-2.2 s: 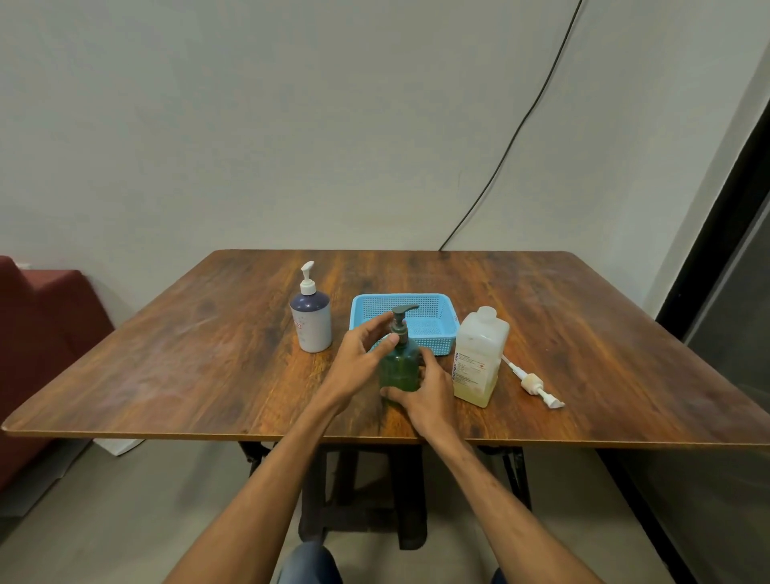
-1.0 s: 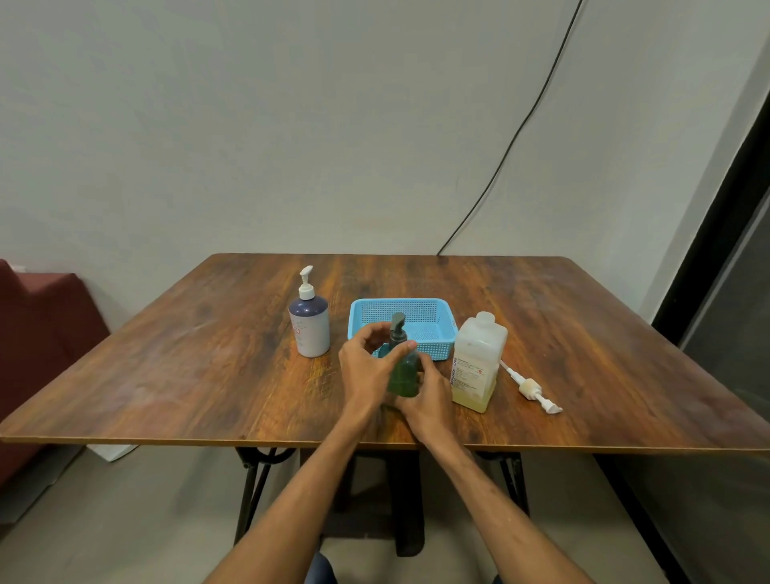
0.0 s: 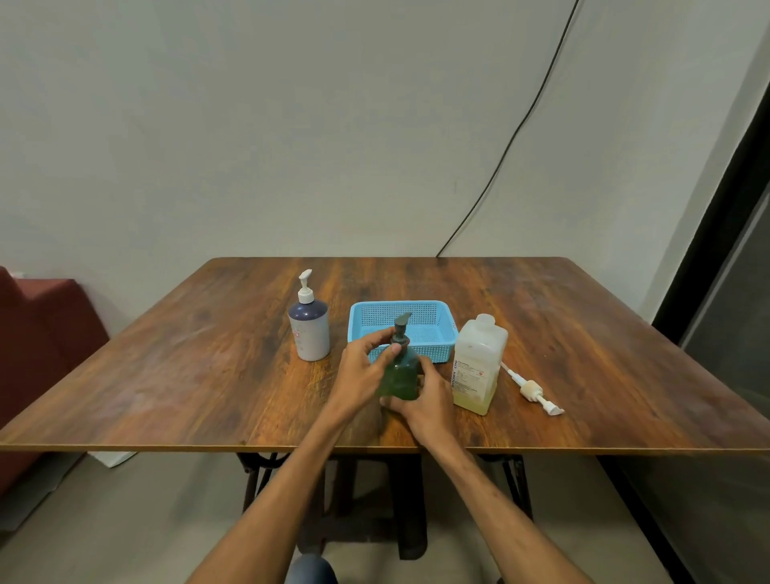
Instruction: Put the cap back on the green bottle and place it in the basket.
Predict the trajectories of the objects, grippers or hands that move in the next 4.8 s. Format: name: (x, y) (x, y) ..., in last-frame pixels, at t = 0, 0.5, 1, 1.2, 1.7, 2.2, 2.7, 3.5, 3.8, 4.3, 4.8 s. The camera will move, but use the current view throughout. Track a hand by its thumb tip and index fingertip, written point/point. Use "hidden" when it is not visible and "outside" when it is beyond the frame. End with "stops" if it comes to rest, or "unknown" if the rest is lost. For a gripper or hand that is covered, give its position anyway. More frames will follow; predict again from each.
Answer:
green bottle: (402, 374) (405, 375) (400, 375) (403, 376) (403, 375) (399, 375) (399, 375) (397, 367) (385, 328) (374, 304) (370, 320)
dark green pump cap: (401, 329) (400, 328) (398, 331) (398, 331) (399, 331) (399, 332) (399, 331) (400, 326) (396, 286) (380, 270) (373, 289)
left hand: (398, 345)/(400, 330) (409, 346)/(395, 328) (406, 349)/(397, 326) (411, 344)/(397, 330) (408, 346)/(396, 327) (406, 346)/(401, 328) (405, 348)/(401, 333) (371, 335)/(365, 315) (348, 306)/(347, 294) (348, 303)/(346, 293) (349, 314)/(349, 304)
right hand: (378, 397)/(407, 354) (380, 392)/(408, 352) (380, 396)/(407, 354) (379, 394)/(407, 353) (379, 396)/(407, 354) (380, 395)/(409, 352) (380, 396)/(409, 352) (373, 387)/(405, 344) (364, 344)/(394, 308) (358, 321)/(383, 291) (357, 338)/(379, 310)

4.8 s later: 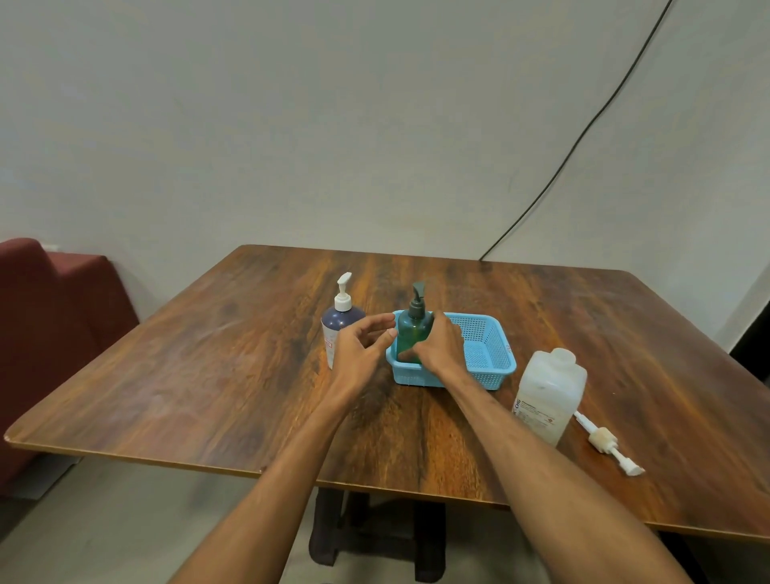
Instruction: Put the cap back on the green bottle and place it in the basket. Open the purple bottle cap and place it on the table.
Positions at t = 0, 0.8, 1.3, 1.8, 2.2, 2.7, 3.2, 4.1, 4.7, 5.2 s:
purple bottle with pale label: (337, 330) (337, 330) (337, 330) (342, 337) (369, 363) (436, 422) (436, 421) (435, 418) stops
white pump cap with tube: (343, 296) (343, 296) (343, 296) (341, 297) (366, 311) (440, 368) (439, 368) (440, 364) (440, 365) (432, 333)
left hand: (393, 329)/(392, 317) (375, 344)/(375, 332) (337, 341)/(319, 319) (340, 331)/(324, 304) (363, 359)/(350, 321) (439, 416)/(422, 369) (437, 383)/(422, 347) (446, 376)/(440, 352) (445, 376)/(442, 354) (447, 345)/(428, 326)
right hand: (396, 354)/(422, 323) (413, 345)/(427, 323) (358, 360)/(375, 326) (332, 338)/(345, 311) (360, 361)/(386, 317) (422, 417)/(454, 370) (421, 424)/(447, 375) stops

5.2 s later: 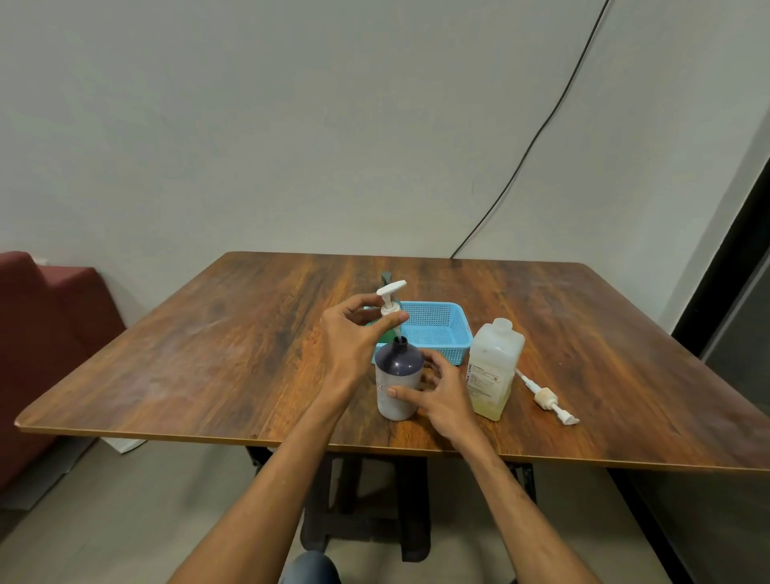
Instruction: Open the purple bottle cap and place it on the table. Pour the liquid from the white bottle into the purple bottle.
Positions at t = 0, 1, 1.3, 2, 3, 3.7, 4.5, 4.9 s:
purple bottle with pale label: (398, 380) (397, 380) (398, 380) (397, 380) (399, 377) (404, 377) (404, 352) (404, 356)
white pump cap with tube: (390, 305) (321, 327) (330, 375) (330, 391) (313, 390) stops
translucent white rectangular bottle: (494, 370) (494, 370) (494, 370) (494, 370) (494, 370) (486, 361) (470, 324) (472, 321)
left hand: (403, 315)/(388, 302) (331, 334)/(321, 315) (341, 377)/(342, 361) (346, 397)/(345, 381) (430, 392)/(381, 339) (431, 382)/(394, 337) (426, 361)/(399, 315) (424, 366)/(397, 318)
right hand: (386, 386)/(412, 347) (387, 387)/(410, 348) (387, 387)/(411, 347) (387, 388)/(411, 348) (487, 366)/(538, 346) (464, 380)/(498, 334) (473, 359)/(480, 306) (492, 343)/(482, 296)

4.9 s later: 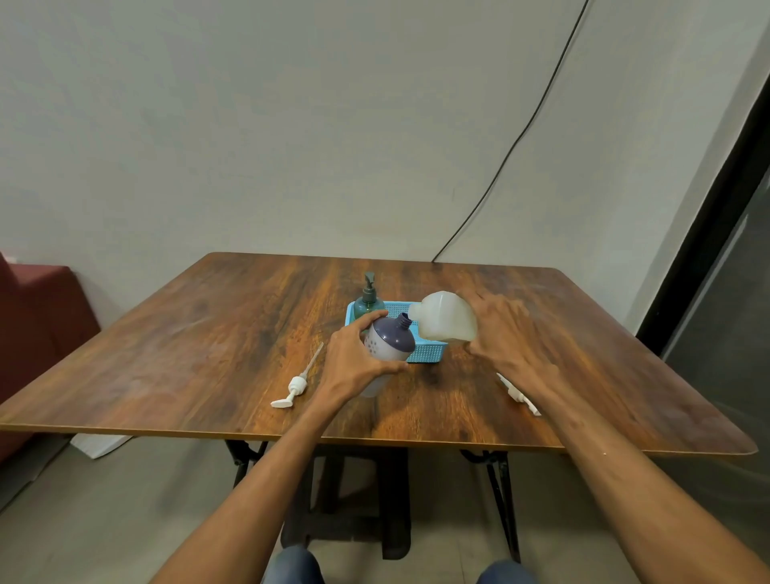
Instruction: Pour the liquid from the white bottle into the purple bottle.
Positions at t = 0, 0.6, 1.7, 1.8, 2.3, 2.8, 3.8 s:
right hand: (469, 338)/(460, 294) (456, 337)/(451, 295) (460, 325)/(445, 288) (460, 323)/(445, 289) (461, 324)/(444, 286) stops

